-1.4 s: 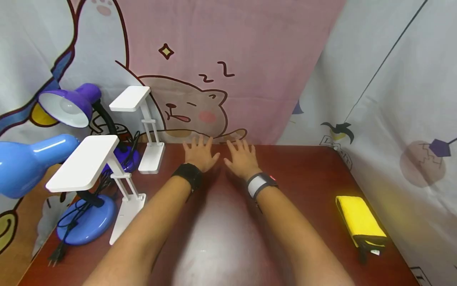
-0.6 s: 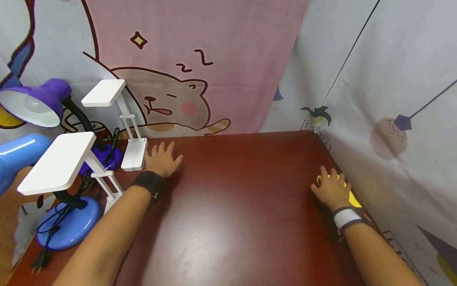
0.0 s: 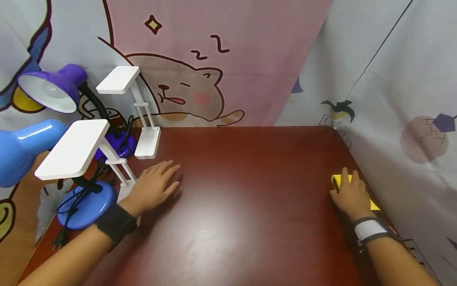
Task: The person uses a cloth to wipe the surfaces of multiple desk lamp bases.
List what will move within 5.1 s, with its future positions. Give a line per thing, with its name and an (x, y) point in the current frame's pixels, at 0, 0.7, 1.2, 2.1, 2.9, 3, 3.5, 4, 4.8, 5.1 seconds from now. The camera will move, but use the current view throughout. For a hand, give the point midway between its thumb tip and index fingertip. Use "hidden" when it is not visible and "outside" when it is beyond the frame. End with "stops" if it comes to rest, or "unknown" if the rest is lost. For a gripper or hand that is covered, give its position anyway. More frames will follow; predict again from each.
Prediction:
yellow cloth: (341, 183) (339, 181) (339, 180) (263, 159) (237, 165) (236, 167) (234, 172) (235, 178) (234, 189) (239, 192)
white folding desk lamp: (115, 161) (116, 160) (138, 153) (235, 136) (241, 136) stops
left hand: (175, 176) (116, 194) (149, 184) (227, 162) (233, 158) stops
right hand: (341, 181) (345, 185) (344, 183) (264, 163) (243, 167) (242, 170) (238, 173) (240, 178) (237, 196) (241, 198)

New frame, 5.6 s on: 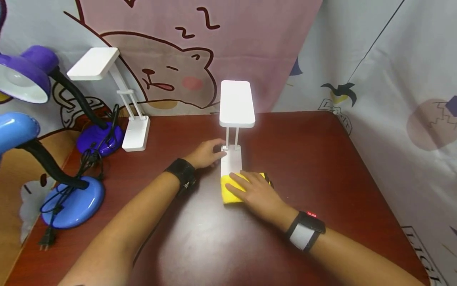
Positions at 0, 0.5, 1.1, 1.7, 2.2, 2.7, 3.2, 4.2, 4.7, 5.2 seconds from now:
yellow cloth: (230, 191) (250, 155) (248, 173) (247, 166) (248, 173) (224, 152) (205, 136) (221, 150) (222, 166) (215, 136)
left hand: (225, 150) (226, 150) (227, 152) (227, 151) (223, 148) (220, 150) (202, 140) (220, 157) (222, 173) (212, 139)
right hand: (235, 193) (252, 154) (248, 171) (246, 164) (246, 168) (221, 147) (222, 161) (222, 173) stops

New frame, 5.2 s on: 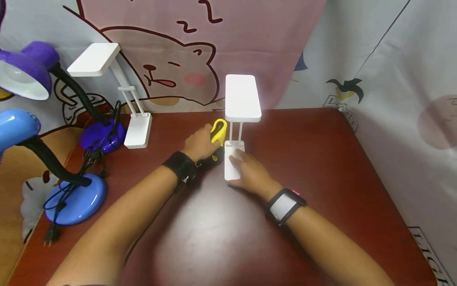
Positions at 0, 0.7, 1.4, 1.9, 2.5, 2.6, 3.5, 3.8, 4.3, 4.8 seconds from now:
yellow cloth: (218, 133) (226, 133) (220, 144) (249, 154) (271, 178) (276, 179) (300, 173) (303, 173) (292, 171) (287, 170)
white folding desk lamp: (238, 121) (238, 120) (238, 120) (238, 120) (255, 112) (264, 108) (333, 90) (334, 88) stops
left hand: (215, 137) (224, 132) (217, 147) (241, 163) (251, 163) (261, 159) (323, 138) (326, 135) (239, 111) (145, 123)
right hand: (227, 170) (228, 170) (225, 157) (244, 155) (272, 168) (276, 169) (303, 164) (305, 164) (294, 164) (289, 164)

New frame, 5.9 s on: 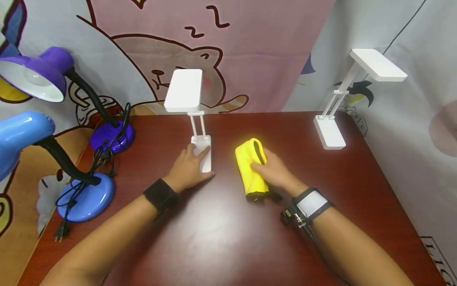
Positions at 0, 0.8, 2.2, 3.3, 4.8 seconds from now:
yellow cloth: (251, 168) (232, 154) (227, 189) (243, 160) (226, 184)
white folding desk lamp: (195, 114) (229, 125) stops
left hand: (210, 161) (217, 149) (220, 148) stops
right hand: (253, 161) (237, 154) (231, 191) (241, 153) (228, 193)

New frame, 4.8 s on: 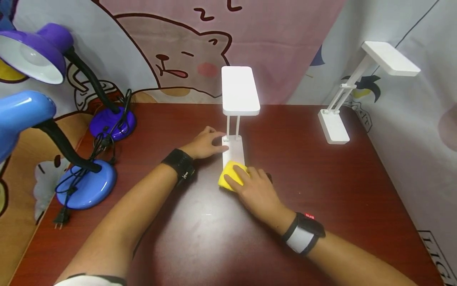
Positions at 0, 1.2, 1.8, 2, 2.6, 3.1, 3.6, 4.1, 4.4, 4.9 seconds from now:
yellow cloth: (231, 176) (231, 158) (212, 139) (210, 131) (221, 138) (224, 158) (224, 164) (208, 134) (224, 128) (223, 130)
left hand: (226, 141) (214, 148) (211, 141) (205, 132) (218, 142) (222, 162) (222, 169) (205, 135) (223, 126) (221, 124)
right hand: (234, 185) (230, 149) (213, 135) (213, 147) (224, 166) stops

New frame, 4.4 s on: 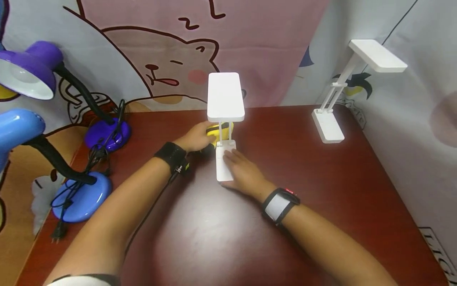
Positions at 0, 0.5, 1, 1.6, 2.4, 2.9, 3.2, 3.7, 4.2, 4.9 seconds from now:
yellow cloth: (216, 133) (216, 135) (219, 134) (208, 135) (190, 135) (189, 136) (191, 138) (200, 135) (234, 135) (241, 151)
white folding desk lamp: (226, 121) (225, 121) (225, 122) (225, 120) (279, 95) (314, 87) stops
left hand: (216, 131) (214, 129) (219, 129) (204, 133) (182, 133) (181, 135) (182, 136) (193, 134) (231, 142) (109, 167)
right hand: (221, 170) (221, 170) (221, 169) (217, 172) (266, 147) (296, 137) (299, 134) (265, 133) (224, 140) (243, 146)

